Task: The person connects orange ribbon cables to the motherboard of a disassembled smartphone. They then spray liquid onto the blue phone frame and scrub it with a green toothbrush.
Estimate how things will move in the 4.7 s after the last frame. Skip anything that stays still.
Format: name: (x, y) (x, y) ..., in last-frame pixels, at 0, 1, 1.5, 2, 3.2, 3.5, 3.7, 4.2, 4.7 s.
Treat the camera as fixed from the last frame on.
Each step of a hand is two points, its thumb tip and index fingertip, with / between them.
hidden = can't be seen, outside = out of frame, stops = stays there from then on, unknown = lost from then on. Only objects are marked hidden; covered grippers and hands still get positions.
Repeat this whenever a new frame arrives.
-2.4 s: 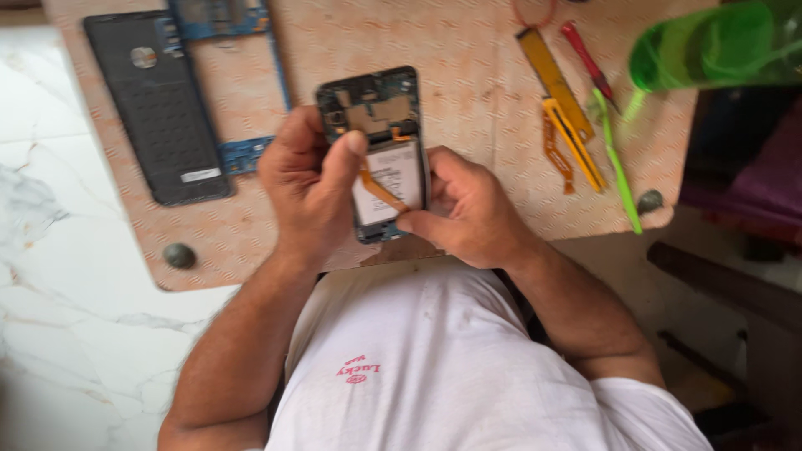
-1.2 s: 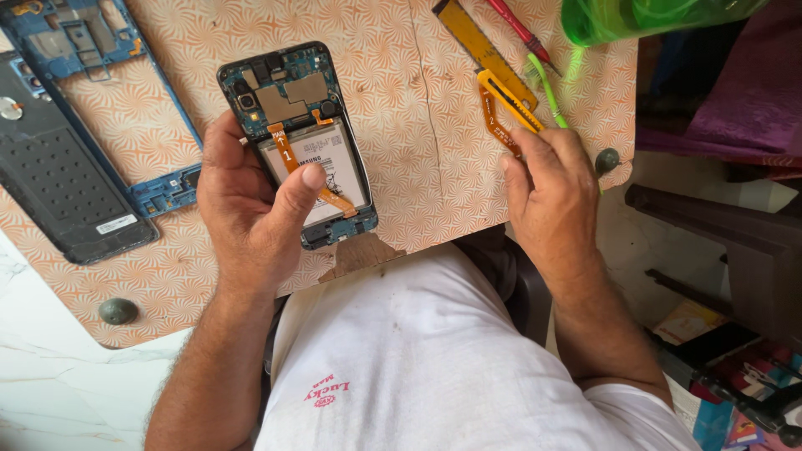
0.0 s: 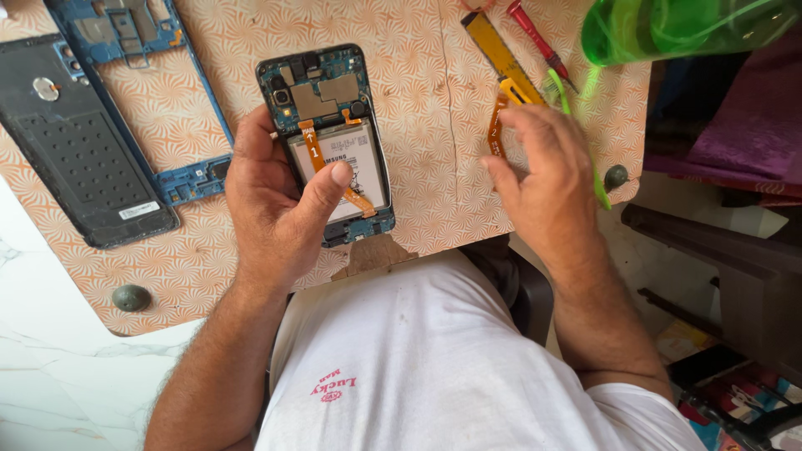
disassembled smartphone with exposed battery: (328, 143) (330, 135) (335, 129) (336, 126) (350, 126) (351, 123) (351, 126) (364, 126) (363, 129)
orange ribbon cable marked 2: (495, 135) (474, 150) (448, 149) (415, 148) (399, 147) (397, 156) (394, 162) (405, 155) (410, 148)
left hand: (346, 167)/(306, 110) (339, 179)/(292, 90) (339, 180)/(318, 108) (323, 179)/(302, 91) (334, 181)/(305, 90) (335, 181)/(305, 91) (336, 180)/(309, 96) (343, 191)/(321, 97) (341, 192)/(312, 88)
right hand: (486, 161)/(505, 118) (486, 170)/(493, 128) (473, 182)/(471, 169) (412, 183)/(407, 165) (391, 182)/(400, 166) (386, 188)/(402, 173) (383, 192)/(397, 172) (390, 187)/(394, 166) (399, 177)/(400, 148)

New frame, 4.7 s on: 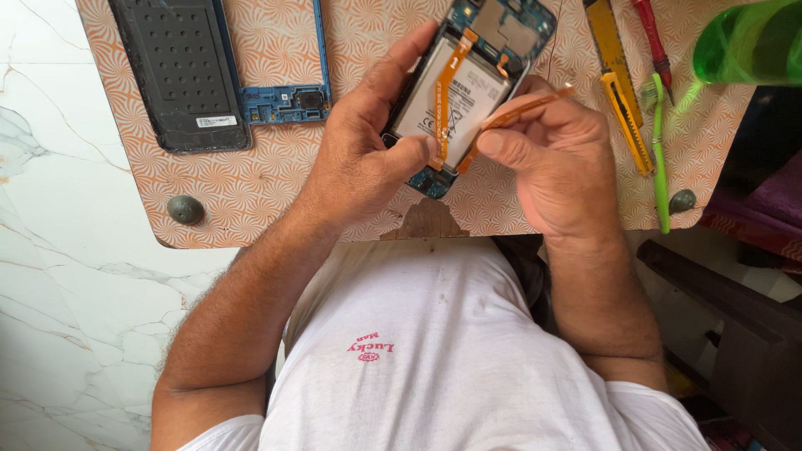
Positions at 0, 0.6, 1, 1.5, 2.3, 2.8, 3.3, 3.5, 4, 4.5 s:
disassembled smartphone with exposed battery: (466, 88) (502, 70) (493, 62) (477, 67) (487, 80) (481, 77) (480, 76) (480, 74) (474, 50) (476, 46)
orange ribbon cable marked 2: (508, 116) (525, 80) (572, 96) (504, 106) (512, 106) (497, 106) (491, 105) (486, 104) (470, 66) (474, 62)
left hand: (424, 149)/(426, 33) (450, 156)/(465, 91) (441, 143)/(454, 103) (428, 152)/(448, 113) (420, 156)/(441, 132) (415, 158)/(436, 132) (424, 163)/(433, 136) (425, 160)/(430, 134) (423, 147)/(420, 121) (406, 148)/(421, 127)
right hand: (488, 144)/(496, 115) (516, 101)/(529, 87) (537, 124)/(552, 97) (484, 142)/(511, 112) (494, 141)/(556, 75) (475, 147)/(542, 78) (469, 145)/(536, 86) (465, 144)/(534, 94) (449, 160)/(491, 109) (453, 155)/(492, 85)

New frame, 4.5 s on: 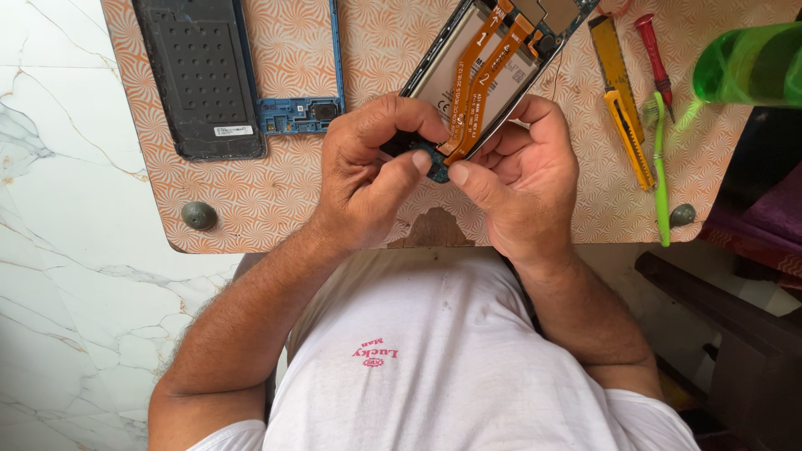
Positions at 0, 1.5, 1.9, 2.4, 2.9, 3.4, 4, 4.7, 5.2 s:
disassembled smartphone with exposed battery: (486, 65) (486, 64) (488, 65) (488, 73) (488, 71) (487, 71) (489, 72) (507, 68) (488, 99)
orange ribbon cable marked 2: (484, 80) (484, 84) (485, 85) (488, 89) (487, 88) (485, 88) (487, 89) (498, 90) (471, 128)
left hand: (416, 160)/(432, 140) (435, 158)/(435, 142) (432, 161)/(435, 141) (409, 165)/(435, 144) (433, 163)/(438, 142) (435, 162)/(436, 138) (439, 161)/(440, 135) (443, 158)/(446, 116) (455, 152)/(434, 59)
right hand: (460, 168)/(500, 102) (462, 172)/(469, 130) (456, 172)/(465, 130) (455, 175)/(467, 131) (451, 172)/(464, 133) (449, 168)/(461, 133) (452, 167)/(460, 135) (467, 162)/(474, 122) (466, 184)/(465, 133)

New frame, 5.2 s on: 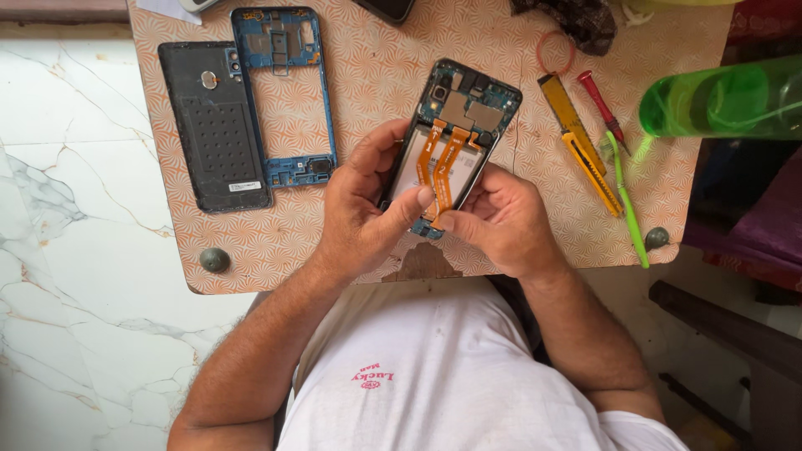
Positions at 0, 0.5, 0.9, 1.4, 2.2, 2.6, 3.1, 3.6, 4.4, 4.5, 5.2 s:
disassembled smartphone with exposed battery: (454, 148) (457, 162) (448, 179) (437, 190) (436, 195) stops
orange ribbon cable marked 2: (442, 172) (449, 181) (440, 203) (436, 216) (433, 217) (432, 219) (436, 218) (435, 222) stops
left hand: (427, 192)/(406, 121) (432, 192)/(423, 147) (435, 194)/(428, 153) (435, 194)/(426, 160) (427, 190)/(420, 174) (426, 189)/(416, 178) (430, 195)/(420, 165) (430, 195)/(419, 178) (430, 196)/(414, 185) stops
right hand: (444, 218)/(441, 176) (460, 193)/(460, 150) (450, 200)/(452, 161) (454, 196)/(446, 162) (450, 191)/(443, 169) (448, 199)/(441, 173) (452, 195)/(447, 170) (450, 198)/(445, 179) stops

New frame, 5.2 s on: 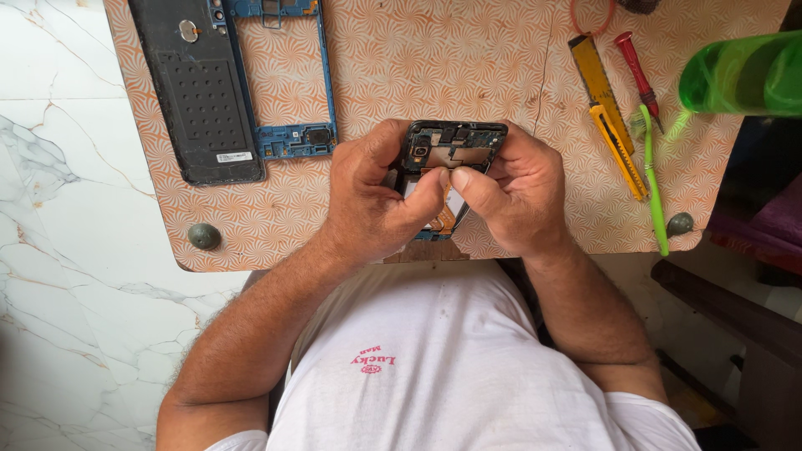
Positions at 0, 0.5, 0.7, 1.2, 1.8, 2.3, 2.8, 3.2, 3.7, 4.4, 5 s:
disassembled smartphone with exposed battery: (446, 173) (444, 175) (446, 171) (450, 170) (450, 173) (452, 174) (449, 170) (445, 155) (444, 163) (446, 170) (448, 169)
orange ribbon cable marked 2: (445, 207) (444, 209) (445, 202) (447, 200) (447, 202) (450, 205) (448, 201) (446, 186) (446, 189) (446, 197) (448, 198)
left hand: (441, 174)/(423, 158) (437, 174)/(423, 162) (439, 174)/(429, 149) (440, 177)/(435, 129) (438, 182)/(435, 136) (445, 184)/(433, 137) (442, 176)/(434, 131) (437, 159)/(429, 121) (438, 166)/(432, 124) (438, 173)/(432, 131) (440, 170)/(436, 136)
right hand: (463, 174)/(457, 152) (458, 175)/(455, 158) (462, 170)/(458, 152) (463, 178)/(462, 144) (455, 187)/(461, 149) (461, 189)/(463, 148) (462, 182)/(461, 146) (457, 164)/(458, 121) (457, 171)/(458, 134) (455, 176)/(460, 148) (466, 171)/(463, 147)

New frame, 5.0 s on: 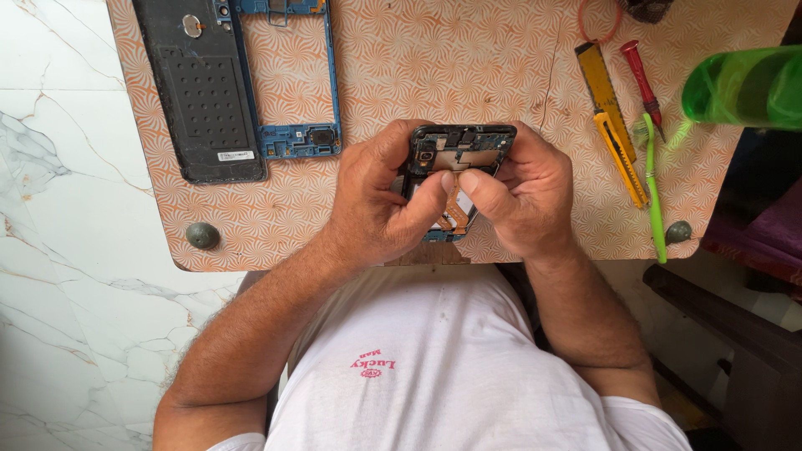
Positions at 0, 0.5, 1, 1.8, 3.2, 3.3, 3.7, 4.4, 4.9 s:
disassembled smartphone with exposed battery: (454, 175) (451, 179) (453, 178) (451, 178) (453, 177) (454, 177) (446, 168) (445, 129) (447, 127)
orange ribbon cable marked 2: (452, 204) (451, 206) (451, 205) (450, 209) (451, 211) (452, 212) (448, 194) (448, 150) (450, 148)
left hand: (446, 176)/(442, 142) (445, 176)/(439, 143) (444, 177)/(442, 140) (443, 179)/(442, 140) (449, 177)/(445, 140) (449, 178)/(445, 141) (446, 156)/(441, 135) (438, 124)/(432, 96) (430, 129)/(433, 89)
right hand: (471, 178)/(468, 153) (469, 180)/(467, 156) (468, 179)/(466, 150) (470, 178)/(468, 158) (472, 178)/(472, 152) (472, 179)/(471, 155) (465, 154)/(455, 131) (467, 119)/(452, 95) (469, 116)/(460, 97)

